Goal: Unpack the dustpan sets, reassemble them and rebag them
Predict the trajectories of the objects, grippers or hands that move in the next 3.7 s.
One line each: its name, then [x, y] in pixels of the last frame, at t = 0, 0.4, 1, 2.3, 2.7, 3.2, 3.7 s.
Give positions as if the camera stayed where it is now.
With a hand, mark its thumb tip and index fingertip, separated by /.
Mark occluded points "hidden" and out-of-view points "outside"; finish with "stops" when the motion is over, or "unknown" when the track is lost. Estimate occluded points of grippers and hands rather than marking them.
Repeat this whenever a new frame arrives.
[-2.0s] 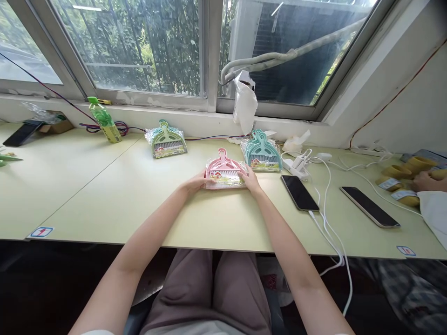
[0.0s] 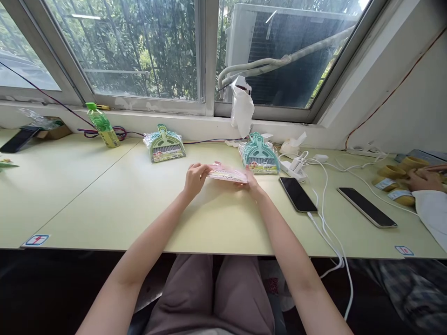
left hand: [209, 169]/[211, 173] [213, 175]/[215, 178] [215, 169]/[215, 172] [208, 176]/[204, 177] [207, 174]/[204, 174] [208, 174]/[205, 174] [214, 177]/[211, 171]
right hand: [242, 163]/[232, 174] [236, 172]/[230, 176] [237, 182]/[238, 174] [231, 198]/[231, 170] [232, 176]/[234, 166] [224, 184]/[222, 182] [232, 177]/[231, 178]

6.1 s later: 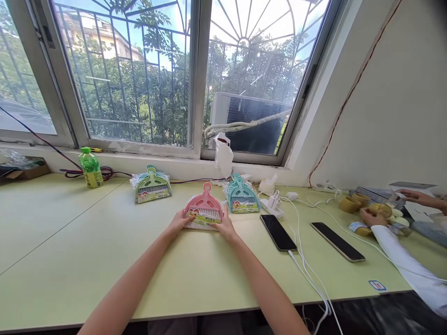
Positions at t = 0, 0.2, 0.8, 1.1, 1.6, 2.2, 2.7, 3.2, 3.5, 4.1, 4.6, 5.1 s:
pink dustpan set in bag: [205, 210] [205, 211] [206, 204] [207, 206] [206, 205] [213, 200] [276, 190] [251, 197] [250, 197] [246, 199] [244, 198] [246, 195]
left hand: [198, 217]/[198, 211] [198, 216]/[199, 210] [197, 211]/[191, 209] [197, 211]/[191, 209] [196, 210]/[191, 206] [193, 208]/[197, 209] [235, 217]/[235, 204] [233, 205]/[234, 205] [233, 203]/[234, 203] [243, 210]/[238, 199] [235, 211]/[237, 198] unknown
right hand: [209, 224]/[224, 202] [212, 221]/[220, 205] [217, 217]/[218, 205] [217, 217]/[219, 205] [217, 218]/[218, 206] [226, 211]/[229, 201] [285, 204]/[287, 201] [261, 208]/[263, 206] [260, 208]/[262, 206] [258, 208]/[262, 204] [257, 207]/[259, 202] [246, 207]/[245, 198]

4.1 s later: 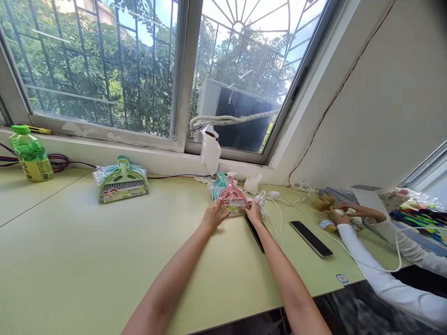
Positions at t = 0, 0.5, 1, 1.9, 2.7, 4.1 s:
right hand: [244, 208]/[248, 203] [243, 206]/[245, 201] [233, 208]/[232, 198] [242, 211]/[237, 202] [239, 209]/[238, 199] [239, 211]/[231, 210]

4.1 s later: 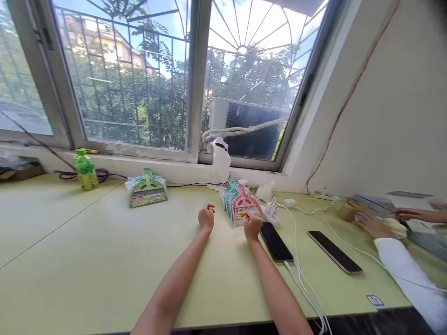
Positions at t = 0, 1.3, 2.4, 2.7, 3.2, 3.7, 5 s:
green dustpan: [148, 190] [154, 202] [198, 216] [197, 217] [196, 217] [195, 218] [192, 214]
green brush with grey bristles: [148, 192] [155, 203] [198, 217] [197, 218] [196, 218] [195, 219] [192, 216]
clear plastic bag: [147, 190] [152, 202] [197, 215] [196, 216] [194, 217] [192, 218] [190, 214]
colourful paper label card: [148, 199] [159, 207] [198, 227] [198, 228] [196, 229] [196, 225] [192, 224]
left hand: [209, 207]/[214, 207] [143, 203]/[141, 204] [184, 225]/[189, 213] [183, 225]/[188, 211] [182, 224]/[185, 211] [184, 218]/[183, 211] [176, 224]/[179, 214]
right hand: [249, 216]/[241, 216] [225, 228]/[217, 230] [213, 227]/[208, 225] [212, 228]/[212, 229] [212, 229]/[211, 231] [207, 235]/[210, 234] [207, 231]/[197, 226]

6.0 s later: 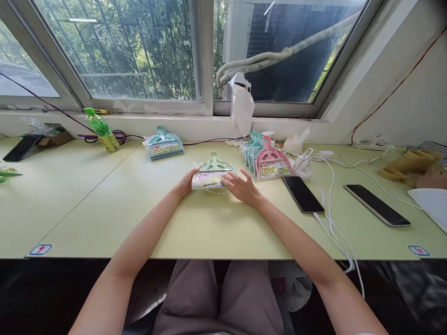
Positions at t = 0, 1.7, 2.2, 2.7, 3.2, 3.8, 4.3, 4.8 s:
green dustpan: [213, 174] [214, 185] [208, 193] [216, 181] [212, 182] [193, 166] [193, 167] [197, 163]
green brush with grey bristles: [213, 175] [213, 186] [208, 192] [217, 180] [212, 182] [195, 167] [195, 168] [199, 164]
clear plastic bag: [212, 174] [211, 179] [191, 186] [154, 172] stops
colourful paper label card: [212, 181] [218, 193] [217, 201] [222, 187] [215, 192] [228, 194] [226, 187] [231, 178]
right hand: [230, 187]/[220, 182] [224, 194]/[216, 192] [222, 200]/[212, 198] [227, 188]/[220, 185] [222, 192]/[217, 192] [225, 186]/[224, 199] [226, 196]/[221, 186] [236, 182]/[229, 180]

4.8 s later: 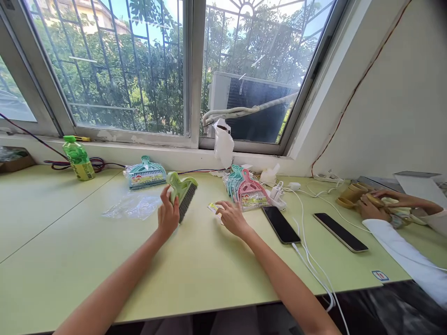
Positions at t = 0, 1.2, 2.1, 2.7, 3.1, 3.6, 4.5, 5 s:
green dustpan: [183, 195] [174, 223] [183, 229] [183, 231] [191, 230] [214, 245] [215, 250] [215, 248]
green brush with grey bristles: [184, 196] [238, 224] [221, 236] [223, 241] [230, 228] [219, 238] [220, 247] [220, 246]
left hand: [177, 198]/[170, 186] [175, 204]/[177, 204] [175, 202]/[171, 211] [184, 210]/[177, 215] [185, 212]/[177, 219] [202, 223]/[196, 231] [200, 226]/[207, 224] [200, 224]/[208, 221]
right hand: [221, 214]/[214, 213] [227, 204]/[230, 210] [221, 216]/[224, 218] [219, 226]/[224, 226] [227, 214]/[232, 215] [216, 223]/[221, 224] [209, 231]/[215, 231] [212, 230]/[215, 230]

